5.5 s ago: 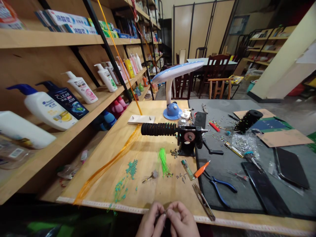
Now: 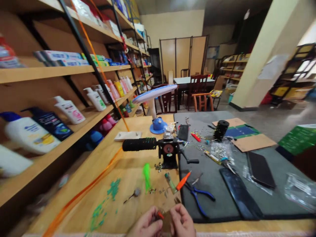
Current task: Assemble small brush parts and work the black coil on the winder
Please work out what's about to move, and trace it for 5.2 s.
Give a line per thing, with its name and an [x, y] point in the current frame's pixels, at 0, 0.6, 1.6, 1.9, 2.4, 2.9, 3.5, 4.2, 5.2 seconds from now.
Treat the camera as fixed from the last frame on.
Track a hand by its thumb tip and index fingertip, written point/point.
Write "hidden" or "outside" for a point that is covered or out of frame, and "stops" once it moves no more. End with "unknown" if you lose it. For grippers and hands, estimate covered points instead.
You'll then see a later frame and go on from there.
orange stopper beads on wire loops: [160, 215] [141, 226] [144, 228] [145, 231] [142, 231] [140, 231] [140, 231] [141, 233] [143, 235]
thin clear line with small fittings: [167, 211] [150, 230] [151, 233] [151, 235] [150, 234] [149, 236] [148, 235] [147, 236] [151, 233]
left hand: [162, 222]/[160, 223] [147, 230]/[149, 232] [149, 232]/[150, 234] [149, 234]/[150, 236] [148, 232]/outside [146, 233]/outside [145, 233]/outside [144, 235]/outside outside
right hand: [171, 209]/[171, 217] [152, 223]/[154, 236] [152, 224]/[152, 236] [152, 226]/outside [151, 229]/outside outside [147, 236]/outside [148, 231]/outside [155, 220]/[154, 230]

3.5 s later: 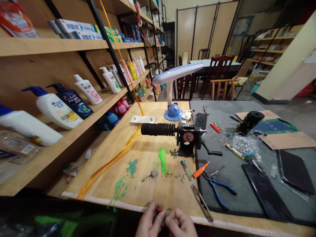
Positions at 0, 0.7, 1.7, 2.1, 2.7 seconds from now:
orange stopper beads on wire loops: [159, 209] [161, 212] [163, 214] stops
left hand: [163, 211]/[163, 214] [163, 213]/[164, 217] [167, 218]/[165, 217] [170, 217]/[165, 216] [170, 220]/[166, 216]
right hand: [167, 215]/[169, 225] [168, 211]/[170, 221] [175, 203]/[172, 210] [174, 206]/[174, 212] [175, 206]/[174, 213]

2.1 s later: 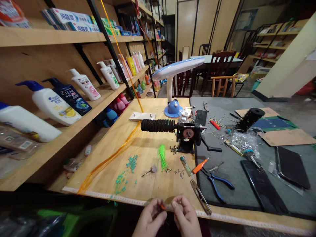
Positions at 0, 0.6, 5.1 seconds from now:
orange stopper beads on wire loops: [162, 207] [162, 208] [235, 171]
thin clear line with small fittings: [169, 206] [170, 206] [190, 196]
left hand: [169, 211]/[164, 210] [169, 214]/[166, 210] [195, 199]/[192, 199]
right hand: [174, 200]/[173, 206] [175, 200]/[173, 207] [187, 192]/[182, 196]

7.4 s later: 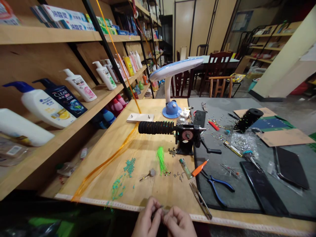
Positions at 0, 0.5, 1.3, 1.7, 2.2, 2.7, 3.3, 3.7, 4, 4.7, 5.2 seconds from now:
thin clear line with small fittings: [163, 211] [163, 212] [164, 212] [166, 212] [166, 213] [165, 212] [163, 209] [160, 203] [162, 209] stops
left hand: [162, 208]/[160, 213] [161, 210]/[161, 217] [162, 213]/[162, 220] [163, 213]/[161, 219] [165, 213]/[161, 219] [165, 211]/[164, 214] [158, 200]/[157, 200] [150, 192]/[149, 193] [155, 202]/[154, 203] [156, 207]/[154, 208] [156, 208]/[155, 210]
right hand: [162, 212]/[169, 222] [165, 210]/[168, 220] [167, 209]/[166, 212] [170, 203]/[169, 209] [170, 205]/[170, 211] [166, 209]/[167, 215] [171, 219]/[173, 225] [172, 216]/[174, 225] [170, 210]/[169, 218] [164, 211]/[165, 220] [166, 210]/[168, 220]

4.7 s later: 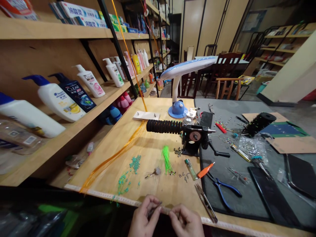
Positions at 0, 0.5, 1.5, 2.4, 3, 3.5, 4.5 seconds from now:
thin clear line with small fittings: [166, 209] [167, 209] [167, 210] [170, 210] [169, 210] [166, 206] [173, 204]
left hand: [161, 206]/[159, 206] [162, 207]/[160, 208] [163, 213]/[165, 213] [165, 209]/[167, 209] [165, 209]/[166, 215] [164, 200]/[168, 201] [173, 201]/[171, 202]
right hand: [169, 210]/[169, 219] [171, 209]/[172, 219] [168, 209]/[164, 210] [174, 205]/[173, 210] [173, 206]/[172, 211] [169, 207]/[168, 214] [177, 205]/[175, 214]

